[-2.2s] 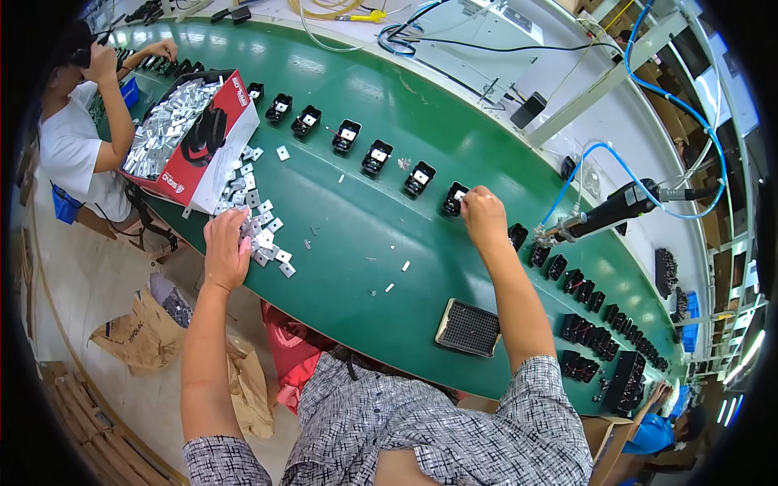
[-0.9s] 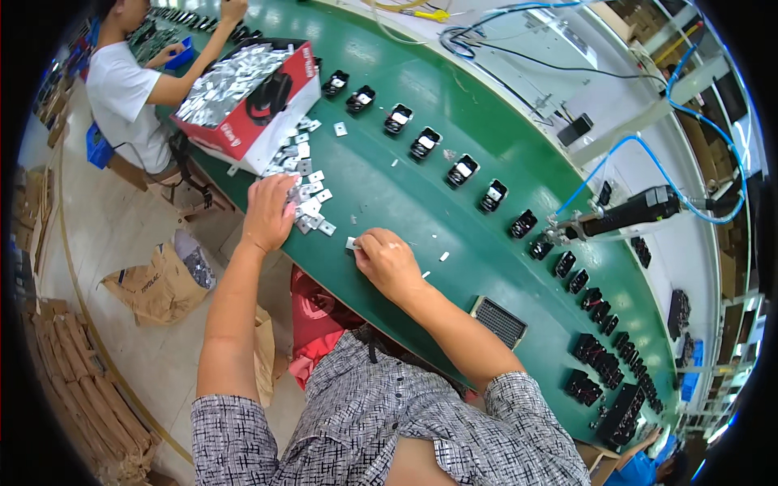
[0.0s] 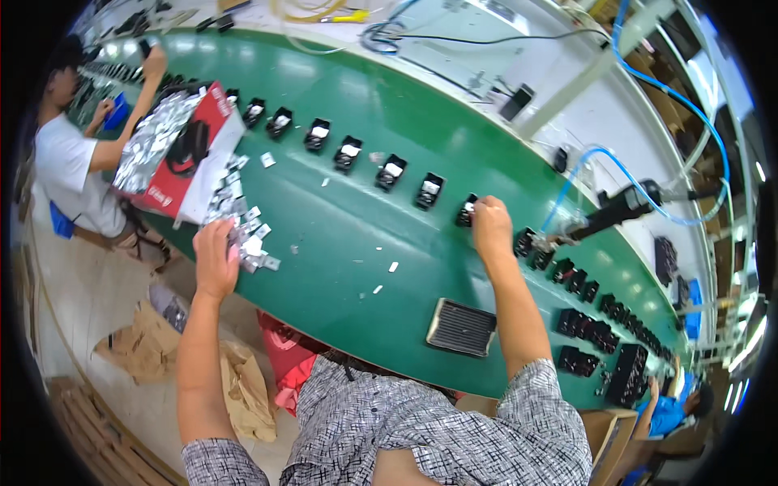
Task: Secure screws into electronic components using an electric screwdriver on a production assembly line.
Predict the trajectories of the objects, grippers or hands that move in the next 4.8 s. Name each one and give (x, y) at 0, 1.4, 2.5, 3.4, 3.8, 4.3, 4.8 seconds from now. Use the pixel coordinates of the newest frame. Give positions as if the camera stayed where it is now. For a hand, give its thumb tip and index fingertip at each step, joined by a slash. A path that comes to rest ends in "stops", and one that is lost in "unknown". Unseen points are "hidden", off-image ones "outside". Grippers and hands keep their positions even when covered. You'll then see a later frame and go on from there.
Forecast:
small square metal plate: (470, 207) (449, 195) stops
small square metal plate: hidden (420, 208) (405, 217) (466, 267) (487, 286) (489, 283) hidden
right hand: (478, 215)/(479, 213) (423, 230)/(426, 222) (408, 237)/(403, 222) (384, 263)/(376, 248) (502, 293)/(503, 285) (499, 293)/(499, 288) (516, 244)/(517, 241)

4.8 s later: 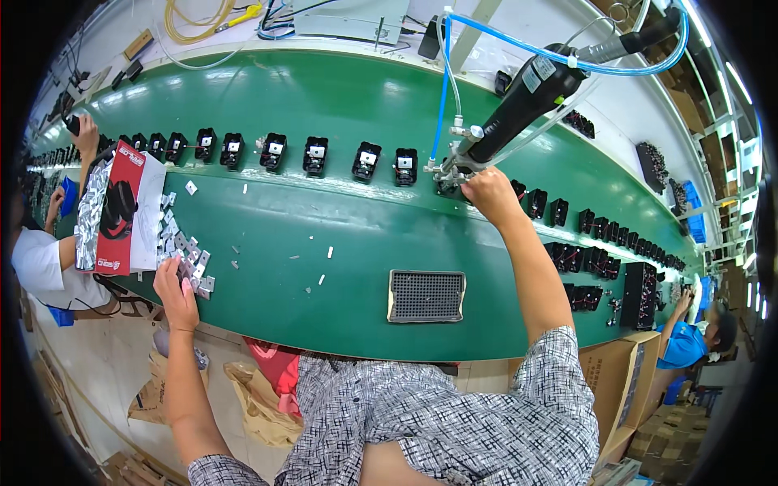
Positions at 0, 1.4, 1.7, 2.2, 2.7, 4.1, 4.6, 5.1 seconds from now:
black plastic component housing: (405, 166) (405, 166) (405, 166) (405, 166) (405, 166) (405, 166) (405, 166) (380, 163)
small square metal plate: hidden (217, 280) (219, 280) (264, 271) (471, 180) hidden hidden hidden
right hand: (468, 185)/(468, 181) (229, 283)/(216, 275) (234, 282)/(222, 275) (284, 279)/(279, 270) (479, 188)/(479, 185) (468, 306)/(469, 296) (419, 413)/(411, 409) (472, 479)/(506, 470)

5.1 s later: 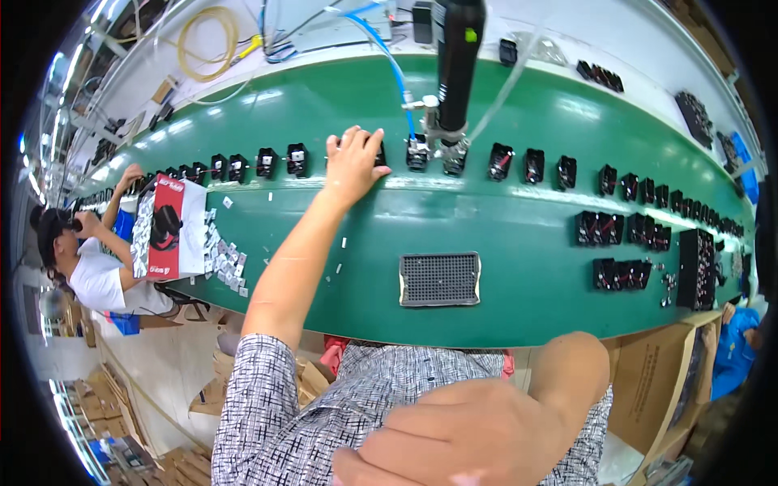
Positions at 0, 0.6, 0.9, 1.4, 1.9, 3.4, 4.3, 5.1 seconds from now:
electric screwdriver: (458, 67) (458, 67) (461, 77) (479, 129) (465, 144) (478, 159) (538, 166) (526, 168)
black plastic component housing: (378, 154) (412, 238) (415, 244) (416, 242) (414, 242) (403, 243) (335, 176) (290, 172)
black plastic component housing: (417, 152) (417, 152) (417, 152) (417, 152) (417, 152) (417, 152) (417, 152) (411, 214)
small square metal plate: (418, 148) (418, 148) (418, 148) (418, 148) (418, 148) (418, 148) (418, 148) (411, 212)
left hand: (383, 170)/(379, 132) (444, 246)/(433, 204) (451, 251)/(444, 211) (444, 265)/(435, 217) (443, 271)/(433, 218) (442, 270)/(430, 224) (377, 191)/(370, 151) (421, 233)/(418, 185)
right hand: (363, 461)/(403, 467) (486, 228)/(507, 195) (440, 82)/(464, 60) (426, 142)/(436, 130) (408, 162)/(416, 155) (423, 169)/(430, 170) (478, 173)/(488, 165) (472, 178)/(480, 165)

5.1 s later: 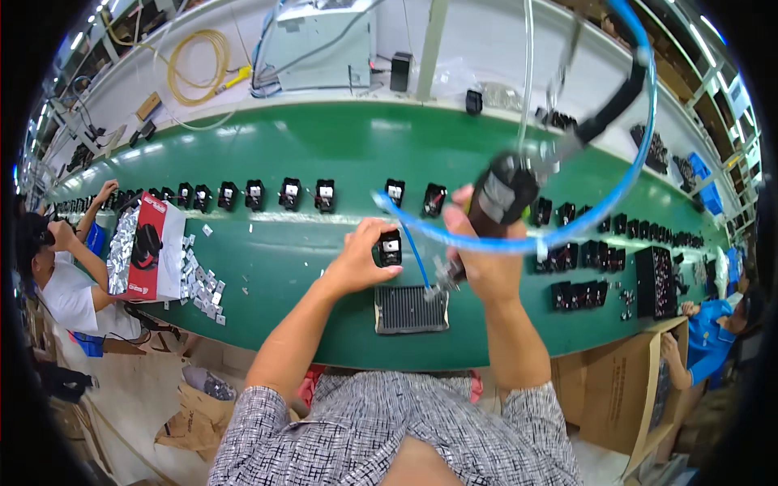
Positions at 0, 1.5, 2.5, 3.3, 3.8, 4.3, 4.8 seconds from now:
electric screwdriver: (496, 204) (459, 187) (455, 195) (505, 220) (506, 222) (438, 181) (431, 191)
black plastic component housing: (389, 248) (387, 270) (390, 279) (334, 199) stops
black plastic component housing: (393, 194) (393, 194) (393, 194) (393, 194) (380, 215) (398, 276) (396, 276)
small square metal plate: (390, 245) hidden hidden hidden hidden (324, 200) (324, 200)
small square metal plate: (394, 192) (394, 192) (394, 192) (394, 192) (383, 212) hidden hidden
left hand: (394, 267)/(392, 223) (411, 294)/(406, 253) (410, 293)/(404, 252) (346, 215)/(347, 180) (378, 235)/(383, 197) (409, 292)/(402, 250) (408, 295)/(404, 249)
right hand: (452, 213)/(459, 202) (411, 203)/(416, 196) (409, 209)/(413, 209) (458, 235)/(466, 224) (458, 233)/(464, 224) (396, 199)/(403, 188) (396, 202)/(401, 194)

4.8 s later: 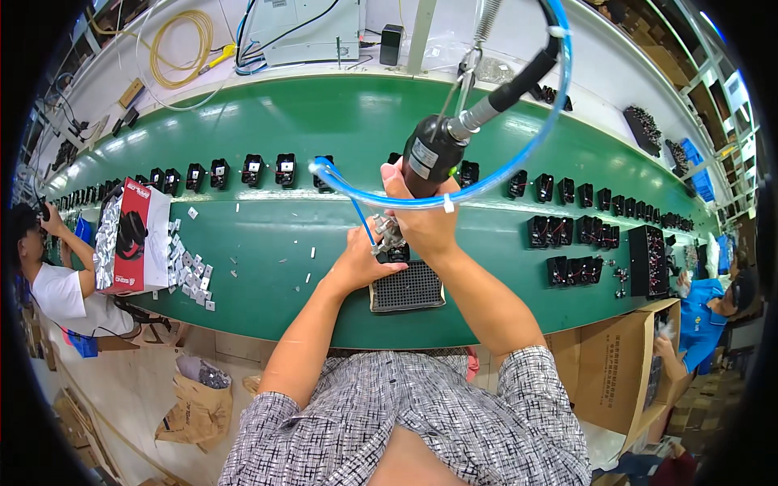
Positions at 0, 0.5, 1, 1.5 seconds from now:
electric screwdriver: (427, 160) (448, 157) (446, 169) (492, 153)
black plastic component housing: (395, 248) (393, 246) (390, 247) (353, 175)
left hand: (402, 271)/(396, 223) (401, 269)/(396, 227) (402, 271)/(394, 228) (357, 194)/(361, 159)
right hand: (390, 173)/(395, 164) (400, 174)/(405, 168) (401, 182)/(405, 179) (449, 170)/(453, 148)

